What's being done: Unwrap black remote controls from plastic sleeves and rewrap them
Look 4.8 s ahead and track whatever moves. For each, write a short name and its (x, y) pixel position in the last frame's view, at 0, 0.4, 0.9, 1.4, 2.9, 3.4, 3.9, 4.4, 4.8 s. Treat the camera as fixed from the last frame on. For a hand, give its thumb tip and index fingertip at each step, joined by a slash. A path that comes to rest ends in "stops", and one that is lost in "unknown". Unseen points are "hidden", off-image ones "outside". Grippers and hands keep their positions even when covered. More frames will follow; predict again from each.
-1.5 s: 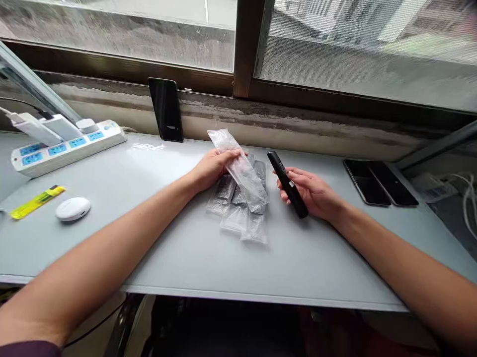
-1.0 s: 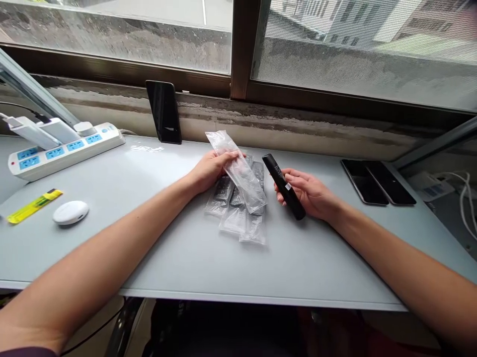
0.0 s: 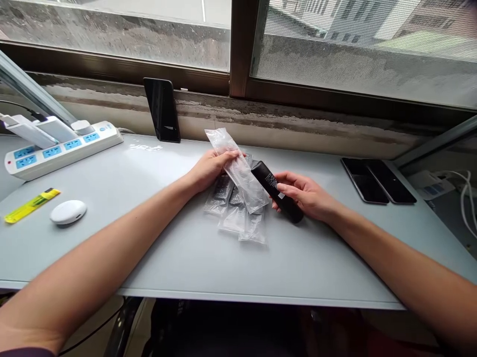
black remote control: (277, 191) (278, 192) (286, 184) (283, 177) (279, 182) (279, 182) (279, 181) (288, 180) (287, 172)
right hand: (275, 187)/(268, 182) (276, 185)/(269, 181) (282, 174)/(280, 175) (286, 170)/(276, 162) (282, 175)/(270, 177) (282, 176)/(270, 177) (282, 175)/(271, 177) (282, 183)/(274, 178) (292, 162)/(280, 165)

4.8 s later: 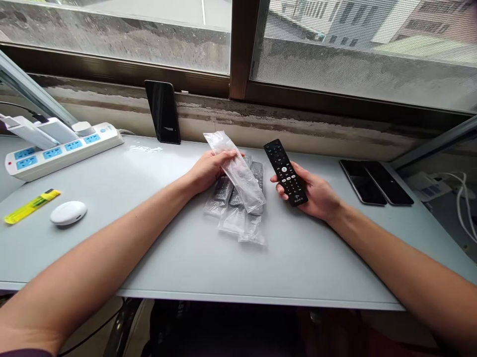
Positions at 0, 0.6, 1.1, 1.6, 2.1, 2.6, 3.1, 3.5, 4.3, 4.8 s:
clear plastic sleeve: (236, 171) (235, 170) (234, 170) (233, 167) (232, 165) (218, 173) stops
left hand: (241, 153)/(242, 156) (240, 152)/(241, 155) (235, 150)/(239, 153) (232, 147)/(237, 150) (229, 147)/(236, 148) (223, 143)/(233, 143) (221, 136)/(231, 138) stops
right hand: (291, 164)/(280, 167) (289, 165)/(278, 159) (299, 164)/(283, 165) (287, 170)/(281, 161) (290, 167)/(280, 165) (292, 169)/(279, 161) (284, 184)/(286, 164) (299, 166)/(283, 172) (289, 171)/(281, 169) (293, 166)/(283, 167)

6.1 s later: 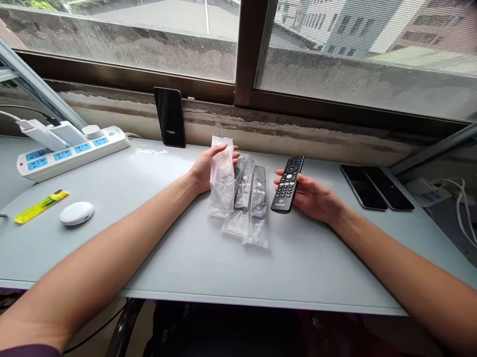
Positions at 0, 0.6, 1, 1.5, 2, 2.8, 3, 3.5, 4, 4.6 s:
black remote control: (288, 184) (285, 190) (284, 192) (283, 195) (283, 194) (281, 197) stops
clear plastic sleeve: (222, 176) (226, 179) (228, 180) (231, 182) stops
left hand: (229, 144)/(236, 147) (236, 148)/(240, 151) (239, 153)/(243, 154) (243, 157)/(243, 161) (244, 157)/(244, 162) (247, 160)/(245, 165) stops
right hand: (293, 175)/(278, 173) (289, 180)/(274, 177) (288, 183)/(273, 179) (285, 187)/(272, 181) (285, 188)/(272, 182) (282, 194)/(271, 184) stops

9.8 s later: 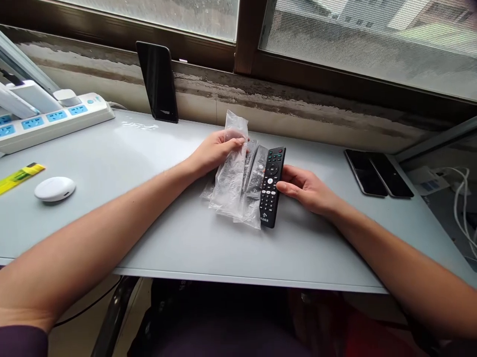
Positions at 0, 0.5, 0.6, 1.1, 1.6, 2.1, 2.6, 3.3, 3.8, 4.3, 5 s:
black remote control: (271, 186) (269, 195) (270, 195) (288, 164) (298, 160) (296, 163) (300, 158) (283, 171) (274, 185) (275, 183) (277, 180)
clear plastic sleeve: (231, 165) (230, 166) (230, 166) (227, 156) (215, 158) (213, 155) (214, 156) (212, 155) (220, 144) (228, 141) (226, 144)
left hand: (249, 141)/(246, 148) (249, 140)/(246, 147) (248, 140)/(246, 145) (237, 124)/(242, 133) (231, 120)/(236, 130) (224, 116)/(231, 117) (223, 118)/(232, 121) (221, 125)/(230, 119) (206, 113)/(222, 113) (210, 111)/(224, 114) (220, 112)/(218, 114)
right hand: (274, 184)/(263, 175) (269, 206)/(260, 178) (270, 208)/(260, 175) (295, 151)/(282, 156) (293, 159)/(285, 157) (292, 158)/(283, 155) (290, 168)/(289, 154) (286, 176)/(270, 157) (280, 194)/(267, 180) (283, 184)/(267, 176) (287, 179)/(271, 173)

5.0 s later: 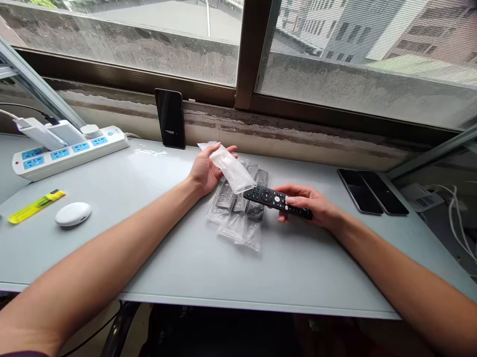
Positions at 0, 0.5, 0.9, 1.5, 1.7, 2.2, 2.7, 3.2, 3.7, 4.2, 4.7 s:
black remote control: (277, 200) (278, 199) (277, 191) (273, 190) (267, 180) (266, 180) (268, 179) (268, 180) (268, 182) (268, 186) (266, 189)
left hand: (224, 141)/(222, 141) (225, 142)/(222, 143) (249, 161)/(248, 146) (260, 187)/(260, 172) (258, 175)/(253, 168) (259, 181)/(257, 170) (259, 185)/(257, 169) (258, 184)/(258, 170) (259, 192)/(259, 173) (259, 193)/(259, 175) (260, 192)/(259, 178)
right hand: (285, 200)/(271, 194) (285, 199)/(272, 193) (285, 192)/(275, 182) (284, 193)/(273, 184) (287, 182)/(277, 177) (287, 182)/(278, 178) (287, 182)/(278, 179) (288, 179)/(279, 178) (286, 182)/(277, 182) (285, 185)/(276, 184) (283, 188)/(274, 187)

